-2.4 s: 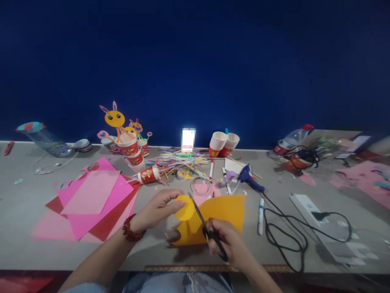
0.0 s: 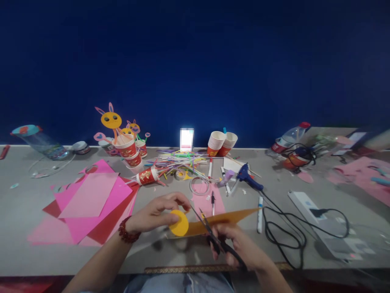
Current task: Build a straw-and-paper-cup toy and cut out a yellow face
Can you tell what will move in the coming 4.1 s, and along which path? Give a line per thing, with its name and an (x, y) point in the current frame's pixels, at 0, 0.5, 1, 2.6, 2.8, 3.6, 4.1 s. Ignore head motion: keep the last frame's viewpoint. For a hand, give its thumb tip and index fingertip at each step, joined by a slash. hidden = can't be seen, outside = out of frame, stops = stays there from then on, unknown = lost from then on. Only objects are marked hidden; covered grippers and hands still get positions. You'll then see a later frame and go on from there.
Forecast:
black-handled scissors: (211, 234) (209, 247) (235, 221) (223, 208) (214, 223) (222, 228) (238, 213)
yellow paper sheet: (213, 221) (212, 215) (188, 189) (155, 218) stops
yellow paper circle: (179, 223) (177, 221) hidden (138, 250) (139, 258) (177, 207) (182, 203)
left hand: (180, 216)/(177, 224) (179, 225)/(183, 227) (161, 215)/(166, 214) (134, 252)/(136, 250) (135, 256)/(139, 256) (177, 206)/(175, 206) (181, 205)/(181, 204)
right hand: (216, 260)/(218, 249) (207, 269)/(216, 257) (223, 222)/(226, 208) (212, 215)/(216, 203) (203, 230)/(204, 220) (216, 228)/(221, 230) (234, 217)/(239, 216)

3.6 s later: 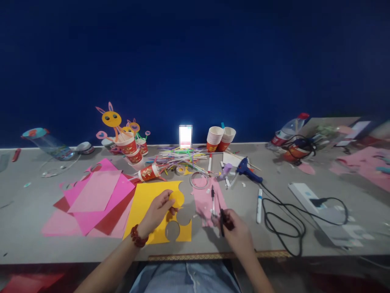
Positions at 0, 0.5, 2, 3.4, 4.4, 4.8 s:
black-handled scissors: (221, 218) (237, 205) (233, 201) (227, 195) (245, 194) (245, 194)
yellow paper circle: (177, 199) (181, 195) (192, 193) (187, 199) stops
small white marker cap: (260, 192) (260, 192) (260, 192) (260, 192) (260, 191) (250, 184)
left hand: (177, 198)/(176, 198) (181, 196)/(181, 196) (187, 195)/(188, 186) (180, 198)/(187, 194) (168, 192)/(173, 186) (172, 198)/(178, 192)
right hand: (215, 218)/(220, 220) (233, 208)/(238, 207) (203, 188)/(202, 197) (225, 197)/(224, 200) (261, 198)/(265, 198) (251, 199)/(249, 194)

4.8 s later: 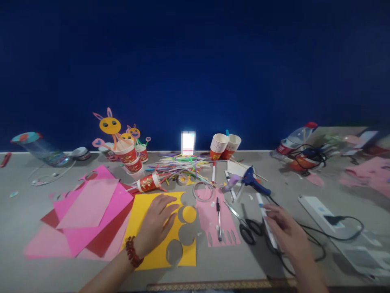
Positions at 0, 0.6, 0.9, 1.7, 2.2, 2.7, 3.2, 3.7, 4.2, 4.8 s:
white marker with blue band: (266, 221) (266, 226) (228, 251) (213, 243) (211, 230) (208, 246) (211, 231) (213, 219) (200, 208) (198, 208)
small white marker cap: (259, 198) (251, 204) (202, 229) hidden hidden hidden (172, 213) (172, 207) (172, 202) (172, 202)
left hand: (173, 214)/(181, 208) (187, 234)/(195, 227) (195, 234)/(202, 223) (196, 250)/(188, 248) (193, 234)/(185, 234) (190, 249)/(180, 250) (171, 213)/(166, 219) (180, 216)/(184, 210) (182, 228)/(186, 219) (182, 227)/(186, 219)
right hand: (260, 215)/(257, 208) (261, 221)/(256, 216) (222, 244)/(215, 245) (196, 234)/(198, 245) (195, 221)/(193, 233) (191, 240)/(187, 257) unknown

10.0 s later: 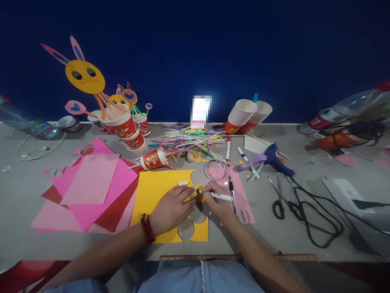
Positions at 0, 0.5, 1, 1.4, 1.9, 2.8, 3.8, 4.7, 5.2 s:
white marker with blue band: (216, 195) (216, 195) (216, 195) (225, 195) (224, 194) stops
right hand: (206, 191)/(207, 197) (206, 191)/(207, 197) (206, 191)/(208, 197) (214, 191)/(215, 195) stops

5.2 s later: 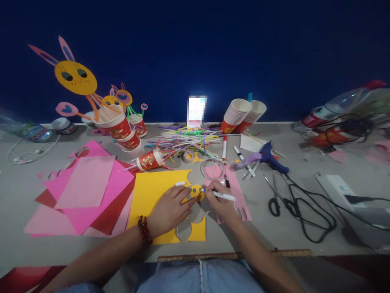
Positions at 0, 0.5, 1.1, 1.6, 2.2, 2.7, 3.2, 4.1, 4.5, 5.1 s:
right hand: (209, 191)/(210, 196) (209, 191)/(211, 197) (209, 191)/(211, 197) (209, 191)/(210, 196) (209, 191)/(211, 197) (209, 191)/(210, 197) (207, 190)/(207, 193) (203, 193)/(203, 198) stops

